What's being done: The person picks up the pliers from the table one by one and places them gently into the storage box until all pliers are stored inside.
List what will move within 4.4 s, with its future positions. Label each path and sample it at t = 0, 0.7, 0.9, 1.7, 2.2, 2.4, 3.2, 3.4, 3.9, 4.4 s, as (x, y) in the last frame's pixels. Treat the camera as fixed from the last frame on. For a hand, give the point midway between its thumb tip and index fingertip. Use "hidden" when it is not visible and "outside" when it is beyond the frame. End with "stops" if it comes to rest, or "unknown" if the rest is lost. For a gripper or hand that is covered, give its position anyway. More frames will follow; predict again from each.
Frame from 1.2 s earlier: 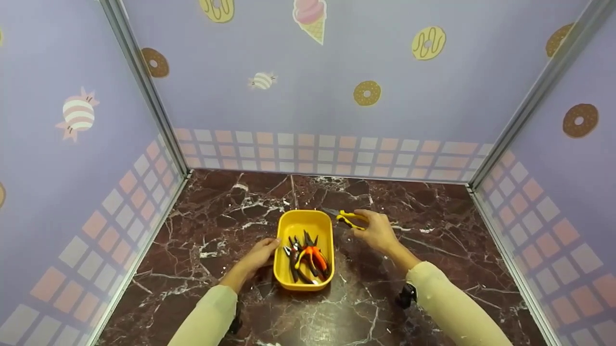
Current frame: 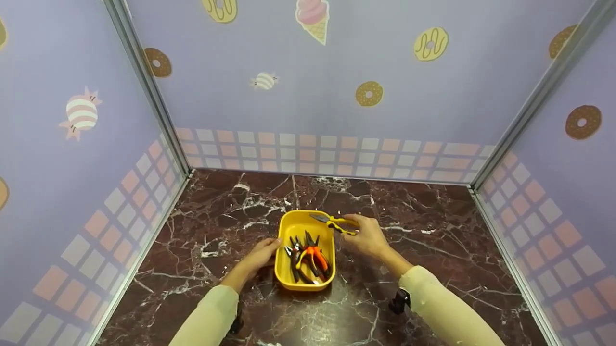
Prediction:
yellow-handled needle-nose pliers: (333, 223) (322, 228) (318, 229) (311, 232) (309, 236) (308, 238) (306, 240) stops
right hand: (340, 221) (328, 226) (326, 227) (317, 230) (315, 232) (313, 234) (309, 236) (309, 237) (313, 238) (311, 245)

